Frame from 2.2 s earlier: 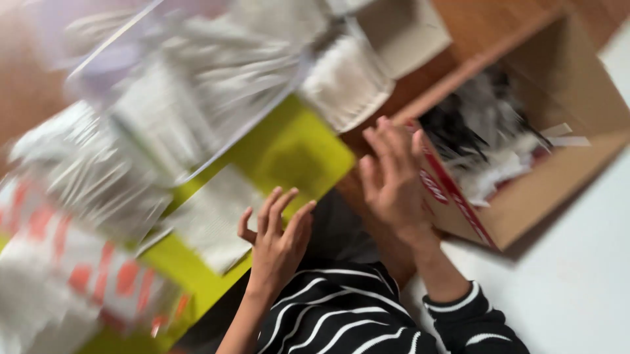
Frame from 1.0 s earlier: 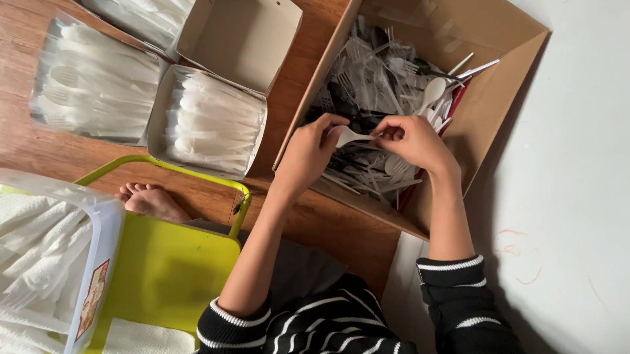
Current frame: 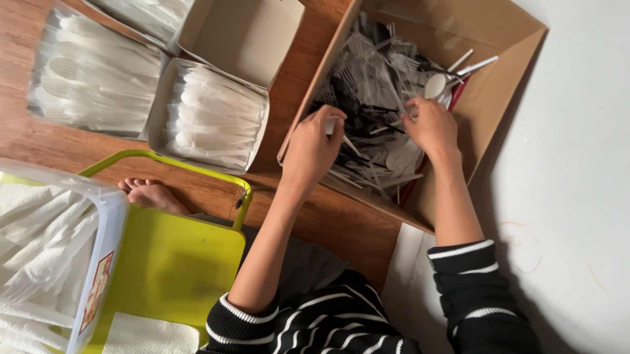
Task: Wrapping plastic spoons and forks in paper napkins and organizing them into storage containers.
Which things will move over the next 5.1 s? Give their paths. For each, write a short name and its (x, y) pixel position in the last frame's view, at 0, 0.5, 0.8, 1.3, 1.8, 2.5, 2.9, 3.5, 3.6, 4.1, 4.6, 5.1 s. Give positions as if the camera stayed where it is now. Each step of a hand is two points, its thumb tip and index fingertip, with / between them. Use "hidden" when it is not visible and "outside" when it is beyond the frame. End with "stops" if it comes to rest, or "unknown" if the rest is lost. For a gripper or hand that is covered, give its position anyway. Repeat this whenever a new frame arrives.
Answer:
white plastic spoon: (343, 138) (343, 143) (345, 143) (353, 127) (266, 221) outside outside outside outside outside outside outside
white plastic fork: hidden hidden (420, 78) (387, 111) (314, 208) outside outside outside outside outside outside outside
left hand: (339, 120)/(343, 118) (339, 127)/(344, 129) (339, 126)/(346, 128) (329, 112)/(341, 116) (265, 215)/(263, 200) outside outside outside outside outside outside outside
right hand: (404, 119)/(407, 110) (403, 111)/(406, 106) (416, 87)/(415, 78) (381, 115)/(391, 106) (313, 215)/(325, 200) outside outside outside outside outside outside outside

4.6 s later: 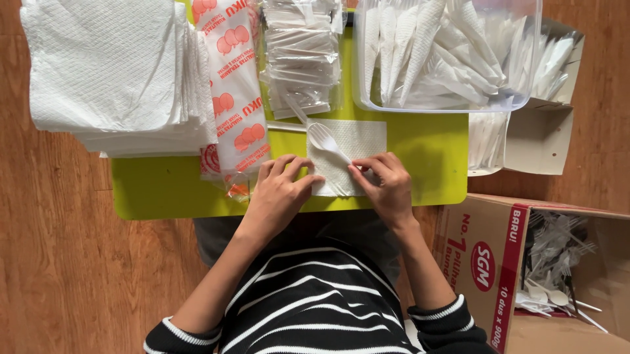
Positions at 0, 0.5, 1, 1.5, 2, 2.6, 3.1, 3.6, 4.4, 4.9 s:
white plastic fork: (341, 153) (344, 156) (343, 156) (320, 132) hidden hidden (317, 133) (316, 131) stops
white paper napkin: (350, 151) (350, 151) (351, 155) (351, 152) (356, 148) (357, 146) (357, 151) (353, 151) (341, 158) (341, 161)
left hand: (306, 183)/(316, 181) (311, 182)/(317, 180) (311, 182)/(314, 182) (334, 161)/(333, 162) (346, 139)/(342, 137) (342, 134)/(345, 130) (352, 188)/(359, 159) (352, 192)/(357, 159) (346, 174)/(329, 155) (323, 158)/(320, 138)
right hand: (350, 168)/(355, 164) (372, 163)/(375, 159) (358, 174)/(361, 171) (357, 175)/(361, 169) (367, 173)/(376, 159) (370, 174)/(365, 165) (383, 146)/(392, 131) (370, 148)/(375, 146) (335, 187)/(341, 168) (344, 165)/(356, 154)

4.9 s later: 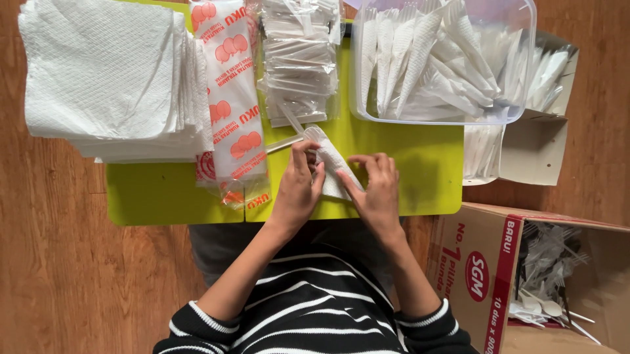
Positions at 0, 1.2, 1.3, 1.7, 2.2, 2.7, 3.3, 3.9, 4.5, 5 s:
white plastic fork: (315, 136) (361, 137) (369, 130) (375, 113) (377, 115) (378, 116) hidden hidden hidden hidden
white paper napkin: (337, 169) (359, 178) (362, 173) (374, 158) (368, 172) (373, 151) (404, 115) (444, 55) (439, 57) (428, 57)
left hand: (319, 166)/(316, 146) (365, 186)/(365, 171) (368, 180)/(363, 172) (377, 168)/(366, 159) (376, 183)/(374, 168) (381, 159)/(366, 153) (385, 141)/(376, 122) (359, 138)/(356, 120) (349, 142)/(351, 125) (177, 131)/(174, 115)
right hand: (339, 174)/(352, 163) (363, 192)/(364, 192) (368, 187)/(364, 182) (376, 171)/(372, 168) (377, 178)/(358, 174) (377, 165)/(378, 157) (413, 133)/(424, 116) (445, 60)/(463, 47) (440, 62)/(452, 47) (448, 37)/(462, 18)

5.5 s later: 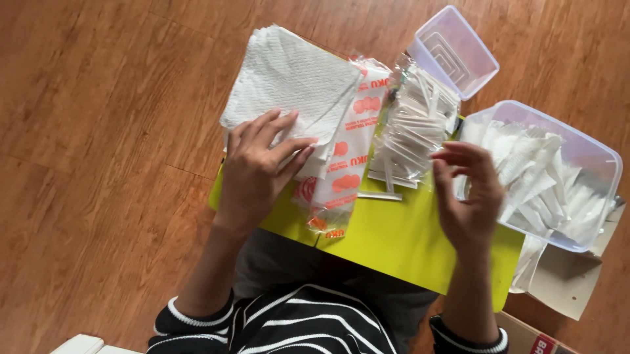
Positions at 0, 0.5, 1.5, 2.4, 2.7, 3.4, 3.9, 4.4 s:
white paper napkin: (293, 88) (313, 97) (421, 242) (419, 236) stops
left hand: (310, 150)/(311, 143) (317, 159)/(314, 156) (432, 255)/(443, 226) outside outside outside outside outside
right hand: (436, 162)/(445, 149) (351, 106)/(343, 113) (441, 232)/(466, 225) outside outside outside outside outside

